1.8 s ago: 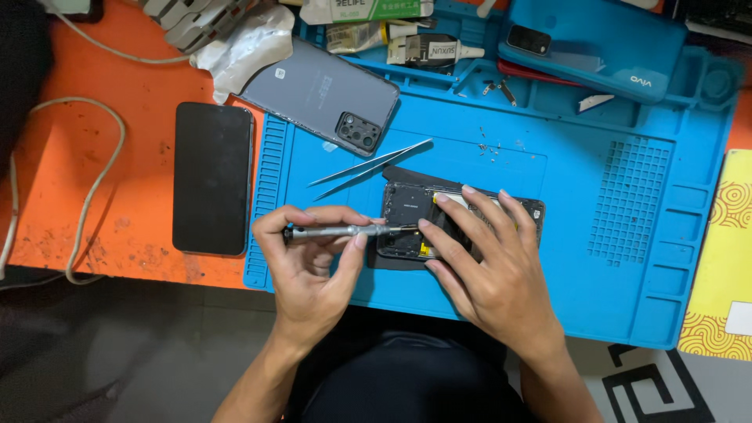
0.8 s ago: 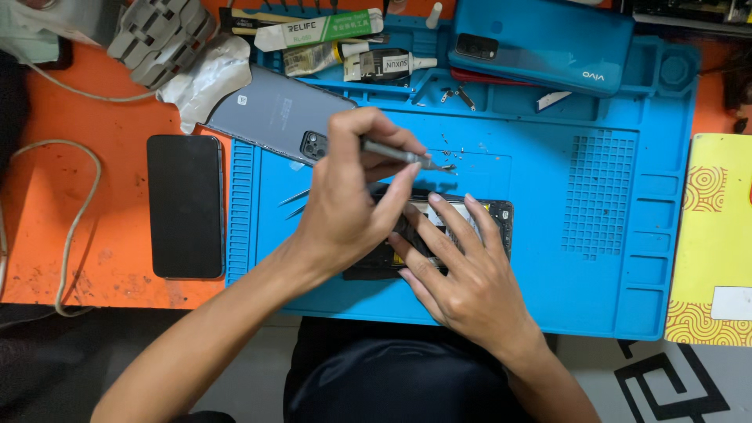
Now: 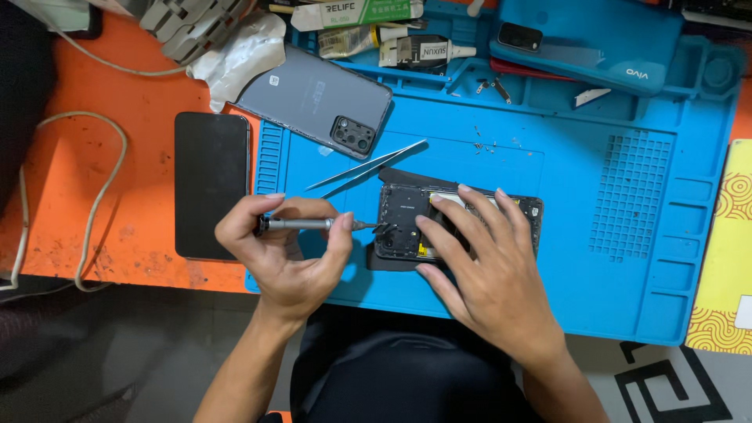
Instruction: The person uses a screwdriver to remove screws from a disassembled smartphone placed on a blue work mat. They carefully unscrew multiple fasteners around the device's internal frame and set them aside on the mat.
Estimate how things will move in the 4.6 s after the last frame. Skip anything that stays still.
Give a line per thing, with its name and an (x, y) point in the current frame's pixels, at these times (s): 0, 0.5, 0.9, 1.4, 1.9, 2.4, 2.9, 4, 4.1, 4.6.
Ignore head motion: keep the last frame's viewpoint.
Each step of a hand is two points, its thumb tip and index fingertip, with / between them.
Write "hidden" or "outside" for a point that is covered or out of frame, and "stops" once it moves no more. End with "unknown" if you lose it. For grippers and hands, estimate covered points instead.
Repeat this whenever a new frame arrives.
silver precision screwdriver: (320, 223) (328, 224) (321, 219) (326, 224) (326, 229) (323, 229) (346, 244) hidden hidden (378, 207)
left hand: (346, 212)/(285, 204) (359, 214)/(302, 201) (351, 209)/(293, 197) (353, 218)/(296, 208) (357, 227)/(301, 219) (354, 229)/(297, 220) (375, 249)/(361, 228) (403, 237)/(418, 234) (393, 244)/(402, 243) (400, 218)/(387, 185)
right hand: (418, 264)/(420, 220) (408, 268)/(403, 224) (408, 266)/(415, 216) (409, 264)/(411, 218) (409, 265)/(406, 223) (408, 266)/(412, 219) (414, 258)/(428, 220) (421, 257)/(423, 230) stops

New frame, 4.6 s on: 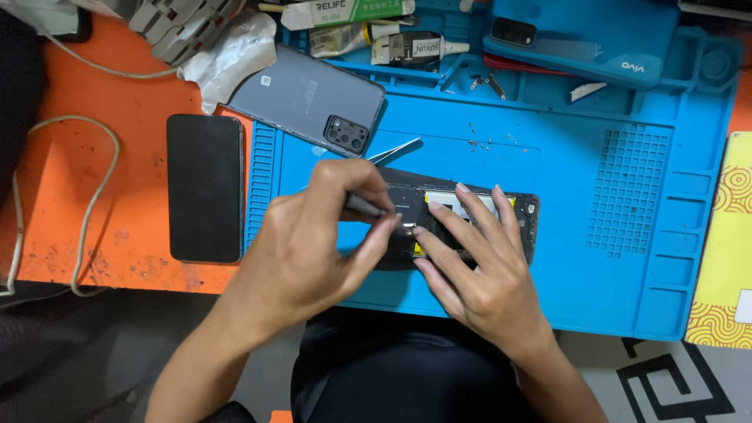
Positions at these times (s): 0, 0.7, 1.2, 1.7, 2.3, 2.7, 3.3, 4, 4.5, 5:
silver precision screwdriver: (369, 208) (376, 208) hidden hidden hidden hidden (427, 100) (399, 105) (386, 117) (281, 218)
left hand: (392, 218)/(378, 187) (398, 218)/(385, 188) (418, 244)/(441, 232) (439, 255)/(449, 246) (416, 225)/(429, 246) (423, 239)/(422, 252) (446, 109)/(424, 74) (417, 113)/(386, 86) (404, 127)/(367, 95) (309, 212)/(242, 201)
right hand: (414, 257)/(418, 232) (417, 258)/(419, 231) (423, 256)/(426, 238) (419, 265)/(435, 229) (420, 268)/(435, 218) (418, 267)/(437, 225) (415, 256)/(434, 232) (414, 257)/(431, 228) (416, 257)/(431, 228) (413, 258)/(424, 225)

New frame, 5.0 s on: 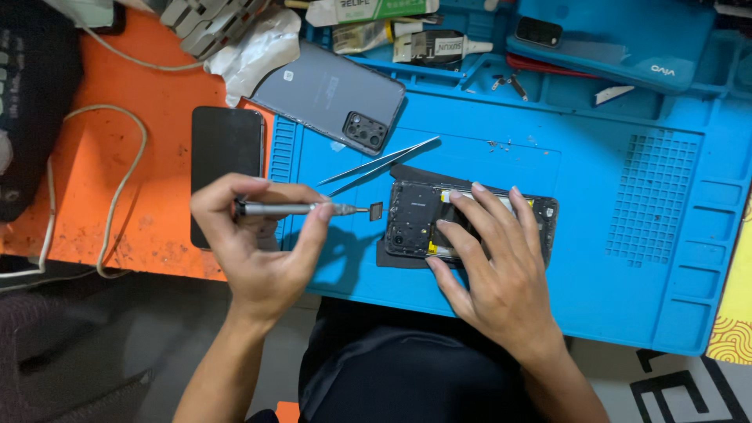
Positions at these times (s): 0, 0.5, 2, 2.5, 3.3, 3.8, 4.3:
silver precision screwdriver: (301, 209) (305, 231) (297, 233) (300, 229) (321, 237) (313, 243) (345, 264)
left hand: (327, 204)/(264, 190) (333, 227)/(273, 214) (319, 229)/(266, 215) (324, 229)/(266, 216) (349, 238)/(297, 225) (338, 244)/(287, 228) (365, 267)/(349, 263)
right hand: (428, 255)/(440, 223) (414, 267)/(416, 237) (399, 280)/(391, 241) (404, 279)/(409, 244) (403, 273)/(400, 230) stops

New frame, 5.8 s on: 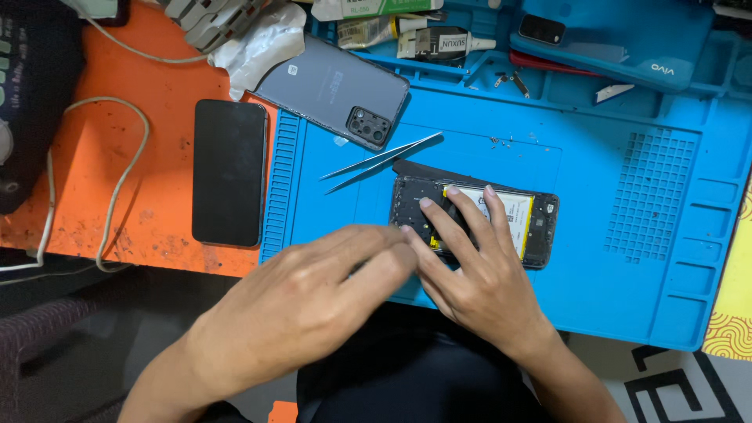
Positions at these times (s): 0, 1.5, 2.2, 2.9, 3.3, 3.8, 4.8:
silver precision screwdriver: hidden (360, 260) (339, 206) (340, 206) (331, 202) (332, 207) (331, 212)
left hand: (393, 273)/(401, 269) (386, 271)/(412, 246) (364, 211)/(327, 181) (366, 213)/(329, 183) (353, 208)/(315, 181) (355, 214)/(314, 190) (353, 219)/(311, 195)

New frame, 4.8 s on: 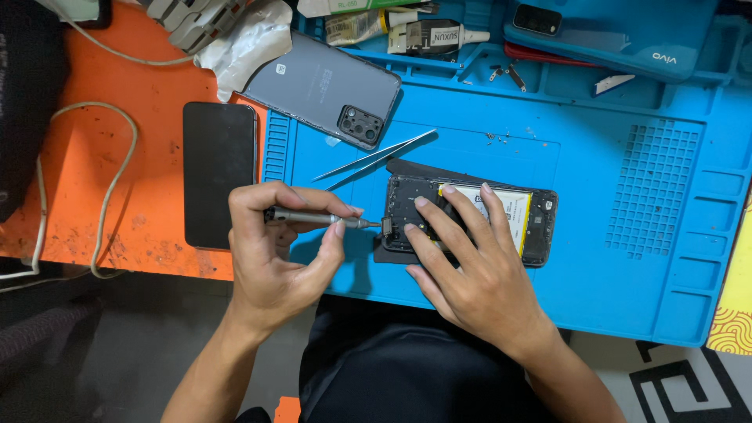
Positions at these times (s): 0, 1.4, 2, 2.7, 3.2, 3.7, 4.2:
silver precision screwdriver: (322, 219) (307, 219) (316, 221) (318, 218) stops
left hand: (345, 224)/(300, 202) (326, 227)/(281, 208) (335, 226)/(291, 208) (333, 223)/(290, 205) (329, 220)/(287, 204) stops

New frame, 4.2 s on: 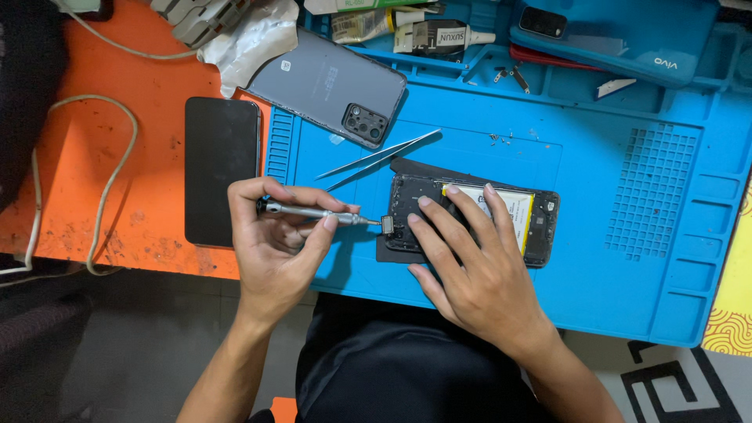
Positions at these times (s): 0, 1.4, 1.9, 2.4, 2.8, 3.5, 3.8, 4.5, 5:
silver precision screwdriver: (318, 213) (320, 218) (317, 218) (338, 237) hidden hidden hidden (393, 201) (460, 119)
left hand: (333, 218)/(290, 201) (337, 222)/(295, 209) (334, 221)/(291, 207) (358, 247)/(333, 221) (406, 264)/(435, 238) (405, 258)/(427, 252) (401, 243)/(415, 250) (410, 215)/(409, 178) (474, 128)/(463, 98)
right hand: (407, 264)/(413, 219) (409, 261)/(404, 233) (409, 262)/(404, 233) (410, 262)/(406, 232) (414, 262)/(423, 245) (415, 263)/(418, 236) (417, 262)/(423, 242) (462, 268)/(491, 201) (463, 264)/(493, 198)

